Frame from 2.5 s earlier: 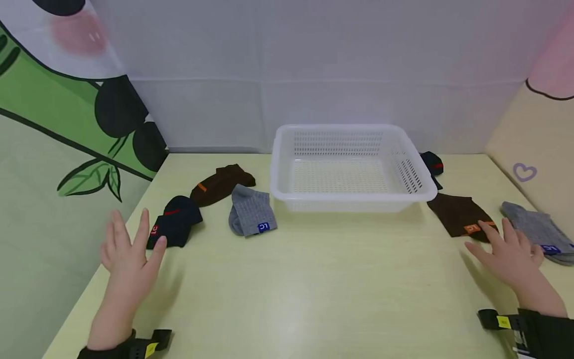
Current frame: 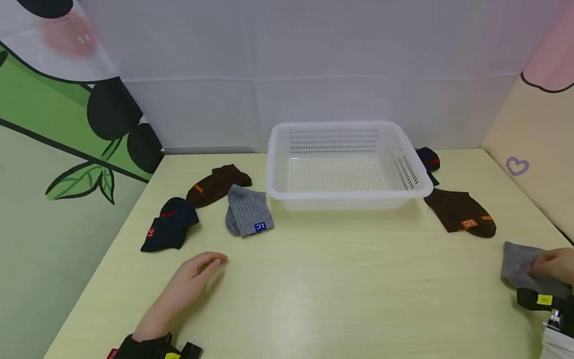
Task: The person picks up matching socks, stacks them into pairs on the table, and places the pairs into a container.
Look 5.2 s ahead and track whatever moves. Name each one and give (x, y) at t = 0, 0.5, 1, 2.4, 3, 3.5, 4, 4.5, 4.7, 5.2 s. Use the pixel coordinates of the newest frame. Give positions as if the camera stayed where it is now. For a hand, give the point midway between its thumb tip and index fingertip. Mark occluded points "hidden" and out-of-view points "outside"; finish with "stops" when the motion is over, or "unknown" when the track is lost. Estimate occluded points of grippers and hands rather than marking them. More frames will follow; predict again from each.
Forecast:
gray sock with blue logo: hidden hidden (465, 272) (365, 257) (337, 252) (335, 244) (333, 245) (338, 244) (337, 244) (330, 249)
left hand: (218, 256) (219, 257) (223, 258) (266, 249) (292, 241) (295, 245) (300, 247) (315, 244) (315, 242) (316, 248)

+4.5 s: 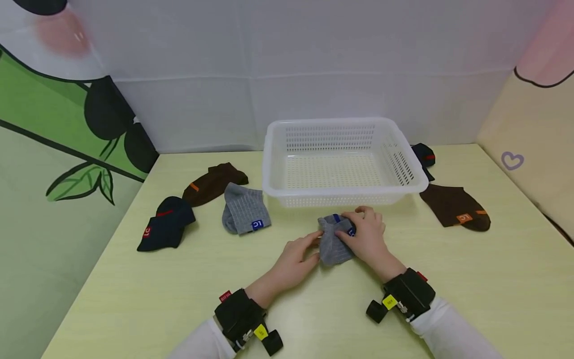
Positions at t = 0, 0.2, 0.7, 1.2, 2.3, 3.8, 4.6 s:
gray sock with blue logo: (335, 240) (334, 240) (327, 246) (329, 251) (334, 241) (337, 233) (338, 232)
left hand: (312, 241) (313, 239) (313, 245) (301, 237) (286, 225) (283, 229) (294, 234)
right hand: (331, 223) (332, 226) (319, 230) (323, 232) (353, 218) (370, 215) (369, 219)

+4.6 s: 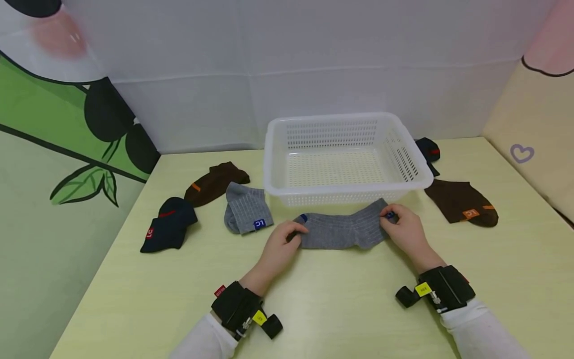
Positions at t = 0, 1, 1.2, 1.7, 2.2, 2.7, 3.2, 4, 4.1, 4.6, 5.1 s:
gray sock with blue logo: (247, 209) (247, 209) (247, 209) (247, 209) (247, 209) (247, 209) (247, 209) (248, 204) (249, 204) (252, 218) (253, 233)
left hand: (296, 233) (295, 231) (299, 230) (302, 234) (298, 231) (295, 229) (273, 219) (250, 214) (252, 215) (258, 226) (253, 246)

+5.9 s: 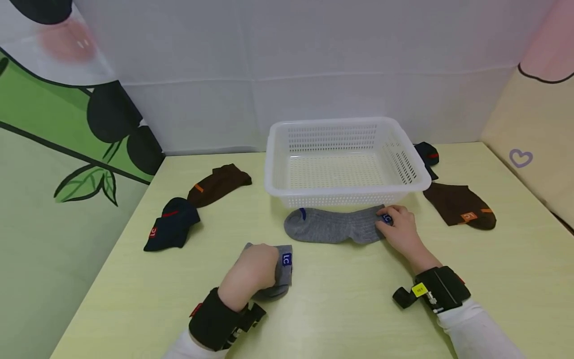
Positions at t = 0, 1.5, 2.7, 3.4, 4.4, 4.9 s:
gray sock with blue logo: (276, 269) (312, 278) (316, 280) (319, 277) (338, 262) (346, 259)
left hand: (263, 272) (309, 275) (313, 268) (303, 266) (300, 252) (299, 242)
right hand: (371, 219) (316, 265) (318, 271) (331, 260) (372, 234) (389, 239)

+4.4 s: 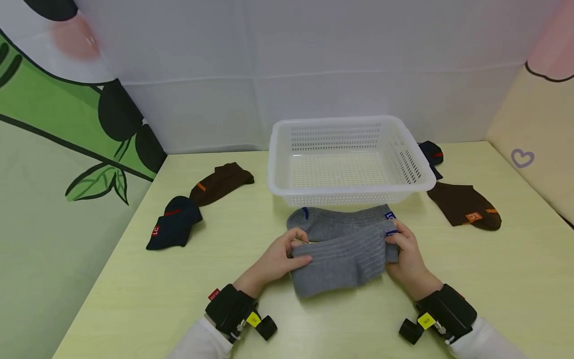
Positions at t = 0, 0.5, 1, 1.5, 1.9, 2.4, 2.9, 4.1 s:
gray sock with blue logo: (342, 262) (349, 259) (345, 260) (348, 265) (348, 264) (349, 264) (347, 264) (343, 233)
left hand: (303, 252) (302, 241) (287, 249) (290, 253) (289, 249) (289, 252) (287, 261) (280, 222)
right hand: (376, 234) (393, 239) (385, 236) (383, 253) (390, 251) (390, 247) (388, 256) (390, 221)

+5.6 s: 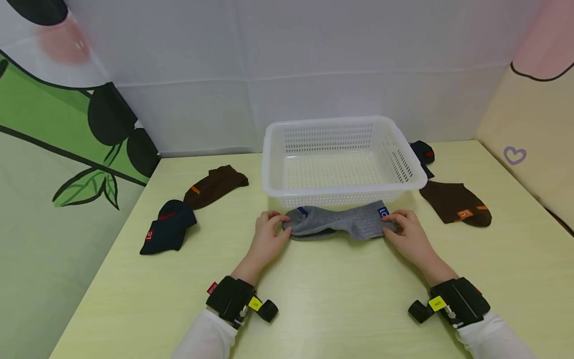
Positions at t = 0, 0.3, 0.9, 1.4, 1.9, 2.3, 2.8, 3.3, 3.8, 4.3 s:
gray sock with blue logo: (326, 234) (326, 234) (329, 242) (334, 244) (334, 244) (335, 253) (343, 263) (344, 259) (342, 251) (341, 252)
gray sock with blue logo: (340, 221) (340, 221) (338, 225) (339, 228) (338, 228) (339, 236) (338, 242) stops
left hand: (284, 224) (294, 227) (296, 237) (296, 243) (296, 244) (292, 247) (287, 242) (285, 229) (289, 235) (285, 231)
right hand: (375, 223) (369, 225) (335, 239) (343, 242) (339, 236) (340, 245) (337, 258) (342, 252) (370, 227) (366, 226)

